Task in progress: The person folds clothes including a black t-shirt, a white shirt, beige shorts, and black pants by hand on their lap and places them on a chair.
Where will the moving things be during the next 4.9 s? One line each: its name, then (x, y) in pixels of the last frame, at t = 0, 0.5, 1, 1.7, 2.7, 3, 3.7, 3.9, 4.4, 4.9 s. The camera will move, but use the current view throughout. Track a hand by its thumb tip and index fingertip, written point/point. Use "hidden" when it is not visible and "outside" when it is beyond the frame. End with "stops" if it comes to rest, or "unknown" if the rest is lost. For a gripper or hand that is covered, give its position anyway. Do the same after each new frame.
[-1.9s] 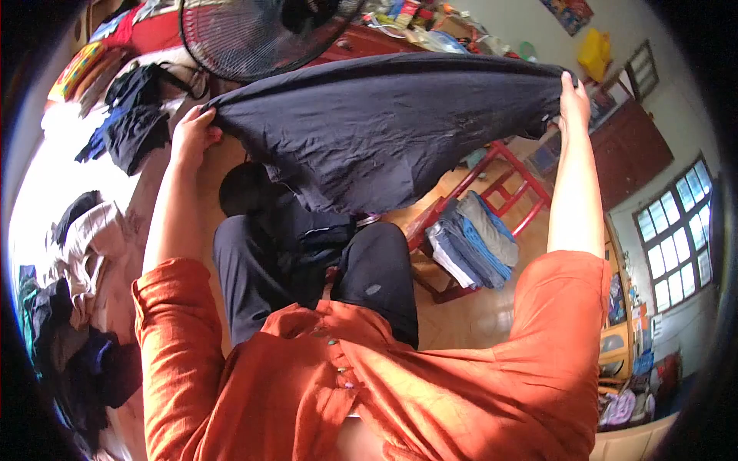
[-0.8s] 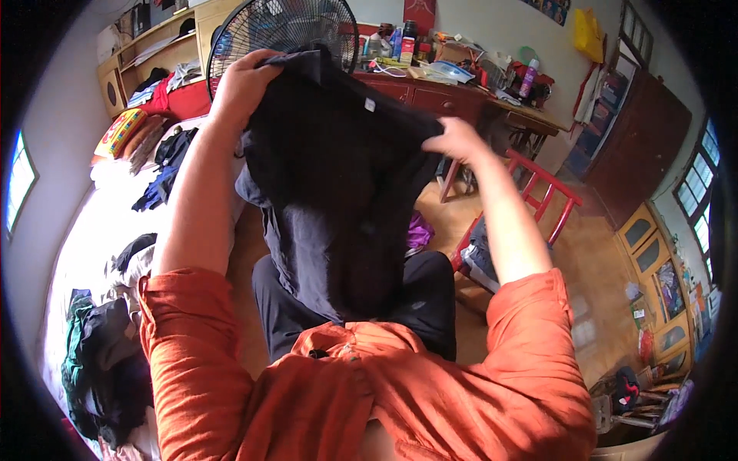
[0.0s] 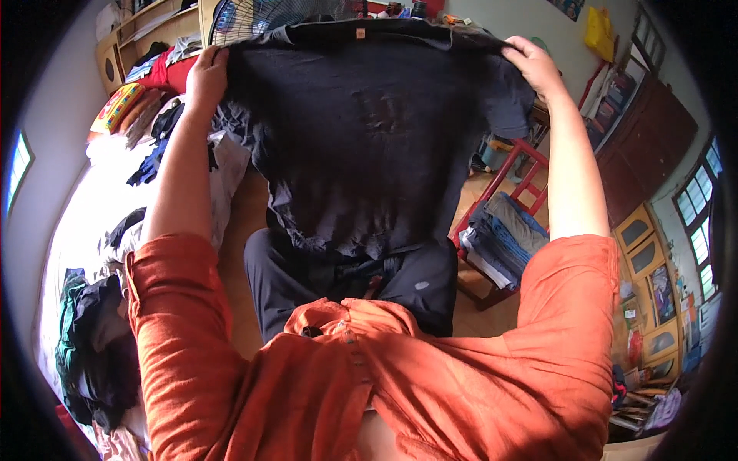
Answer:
dark gray printed t-shirt: (367, 138) (381, 148) (390, 152) (404, 177) (347, 268) (348, 270) (342, 280) (342, 275) (340, 282) (307, 236)
left hand: (227, 49)/(224, 46) (250, 59)/(233, 51) (204, 73)/(205, 62) unknown
right hand: (503, 48)/(501, 48) (517, 38)/(516, 34) (558, 12)/(558, 14) (593, 10)/(595, 9) (437, 264)/(439, 268) (454, 266)/(460, 269) (441, 260)/(431, 275) (444, 245)/(438, 248) (456, 268)/(450, 256) (348, 267)/(343, 253)

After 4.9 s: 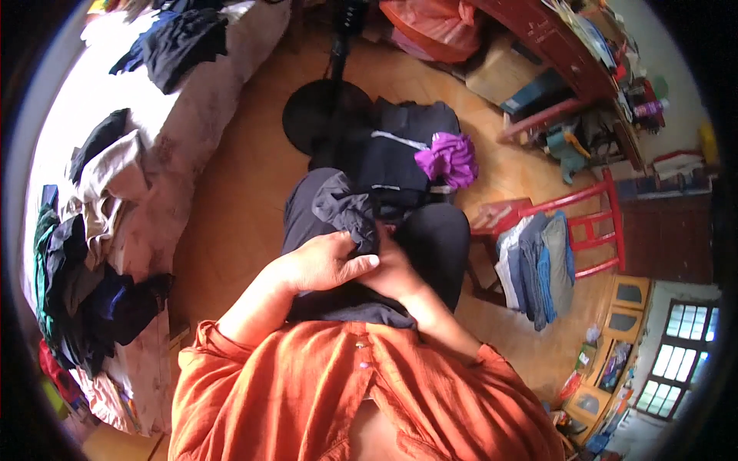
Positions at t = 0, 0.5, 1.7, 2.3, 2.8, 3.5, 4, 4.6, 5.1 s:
dark gray printed t-shirt: (338, 219) (488, 167) (443, 144) stops
black long-sleeve shirt: (99, 137) (99, 137) (344, 241) (352, 240) (320, 239) (367, 231) (357, 241) (373, 251) (366, 316)
left hand: (362, 262)/(355, 252) (159, 204)/(160, 197) (280, 245)/(277, 229) (300, 237)/(312, 216) (241, 243)/(257, 236) (259, 240)/(263, 226) (267, 238)/(271, 221) (244, 223)/(238, 220) (218, 354)/(213, 340)
right hand: (375, 263)/(374, 233) (534, 133)/(541, 116) (421, 256)/(418, 239) (420, 218)/(401, 203) (404, 227)/(407, 207) (502, 207)/(499, 193) (469, 252)/(463, 240) (529, 282)/(528, 269) (495, 362)/(494, 356)

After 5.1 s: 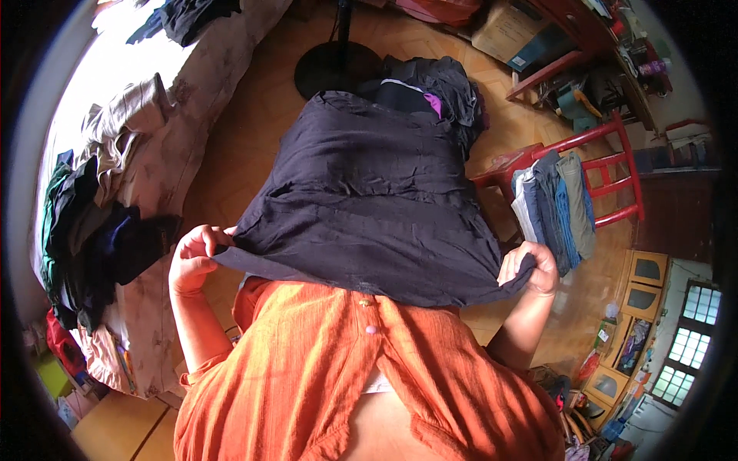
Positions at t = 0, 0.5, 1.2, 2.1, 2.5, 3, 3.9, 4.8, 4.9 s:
black long-sleeve shirt: (369, 205) (361, 204) (380, 203) (368, 193) (356, 197) (352, 192) (359, 198) (364, 188) (370, 156)
left hand: (212, 269)/(208, 255) (243, 252)/(242, 252) (351, 216)/(360, 209) (286, 125)/(290, 113) (176, 184)/(182, 179) (167, 195)/(171, 187) (146, 218)/(153, 202) (277, 90)/(277, 86) (255, 44)/(257, 38)
right hand: (523, 276)/(521, 270) (480, 220)/(477, 214) (493, 143)/(497, 149) (441, 141)/(430, 128) (372, 175)/(373, 166) (468, 114)/(467, 102) (588, 223)/(578, 211) (472, 141)/(469, 128) (513, 101)/(514, 89)

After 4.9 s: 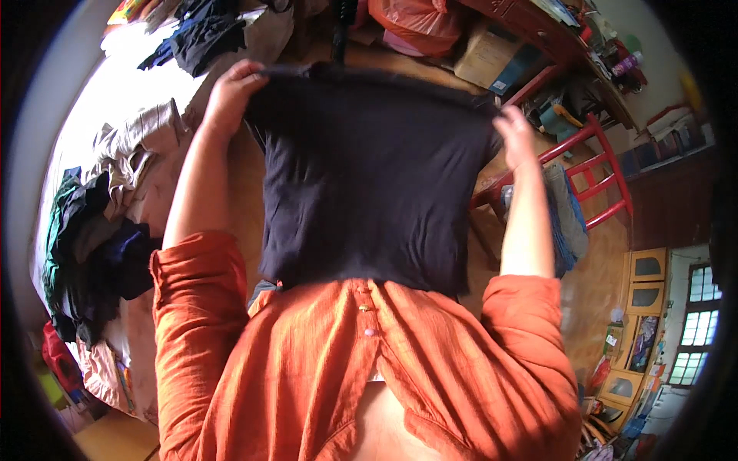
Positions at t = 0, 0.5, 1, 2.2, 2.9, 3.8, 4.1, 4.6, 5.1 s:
black long-sleeve shirt: (367, 179) (431, 11) (421, 45) (440, 86) (376, 167) (346, 189) (397, 184) (367, 193) (368, 192)
left hand: (263, 77)/(264, 72) outside unknown
right hand: (492, 119)/(492, 108) (621, 15)/(620, 8) unknown

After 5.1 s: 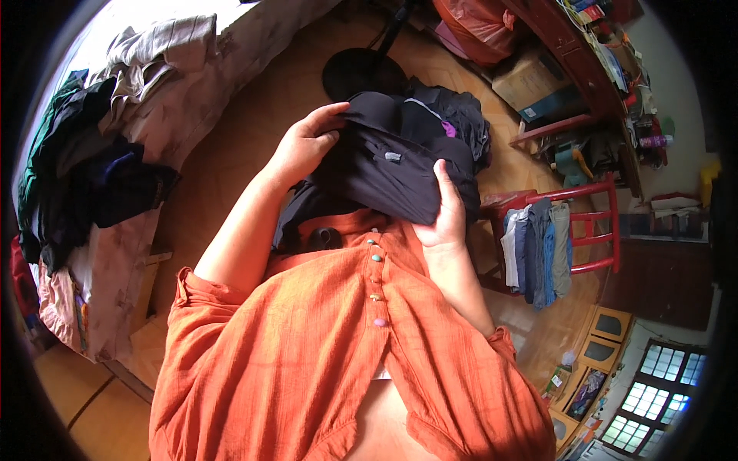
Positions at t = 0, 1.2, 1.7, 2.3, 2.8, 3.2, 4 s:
black long-sleeve shirt: (390, 173) (378, 183) (372, 174) (359, 179) (380, 181) (394, 186) (489, 59)
left hand: (336, 138)/(348, 108) (375, 181)/(382, 191) (362, 167)/(364, 186) (386, 180)/(406, 178) (216, 123)/(225, 116) (387, 130)/(393, 125) unknown
right hand: (443, 164)/(413, 156) (312, 244)/(327, 249) (376, 169)/(364, 189) (418, 167)/(409, 164) (500, 218)/(497, 215) (454, 216)/(448, 214) (630, 145)/(641, 135)

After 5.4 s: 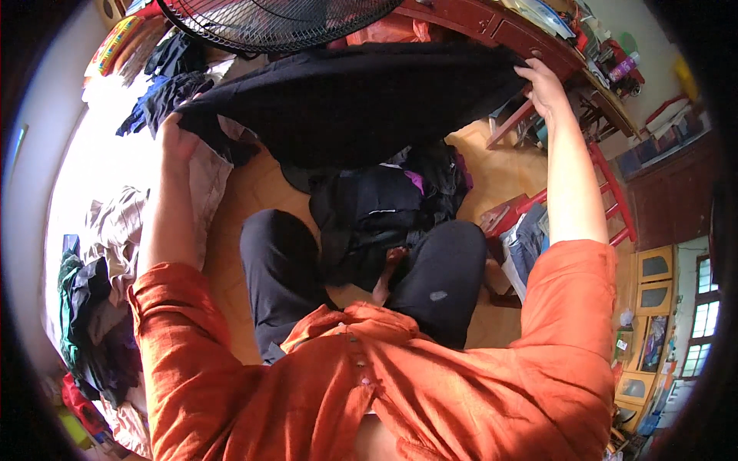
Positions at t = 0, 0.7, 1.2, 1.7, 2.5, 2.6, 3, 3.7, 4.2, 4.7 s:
black long-sleeve shirt: (352, 101) (352, 261) (357, 273) (354, 284) (364, 315) (362, 321) (359, 335) (341, 276) (390, 163) (396, 165)
left hand: (181, 108)/(196, 93) (275, 318)/(270, 300) (273, 327)/(272, 319) (262, 347)/(264, 339) (272, 396)/(253, 389) (269, 399)/(249, 391) (272, 406)/(253, 399) (341, 329)/(351, 322) (375, 231)/(383, 190) (124, 233)/(120, 242)
right hand: (518, 66)/(516, 60) (450, 303)/(450, 290) (445, 318)/(449, 312) (443, 336)/(445, 334) (452, 374)/(461, 367) (457, 381)/(466, 376) (462, 398)/(469, 394) (359, 340)/(360, 323) (380, 225)/(379, 202) (412, 196)/(414, 187)

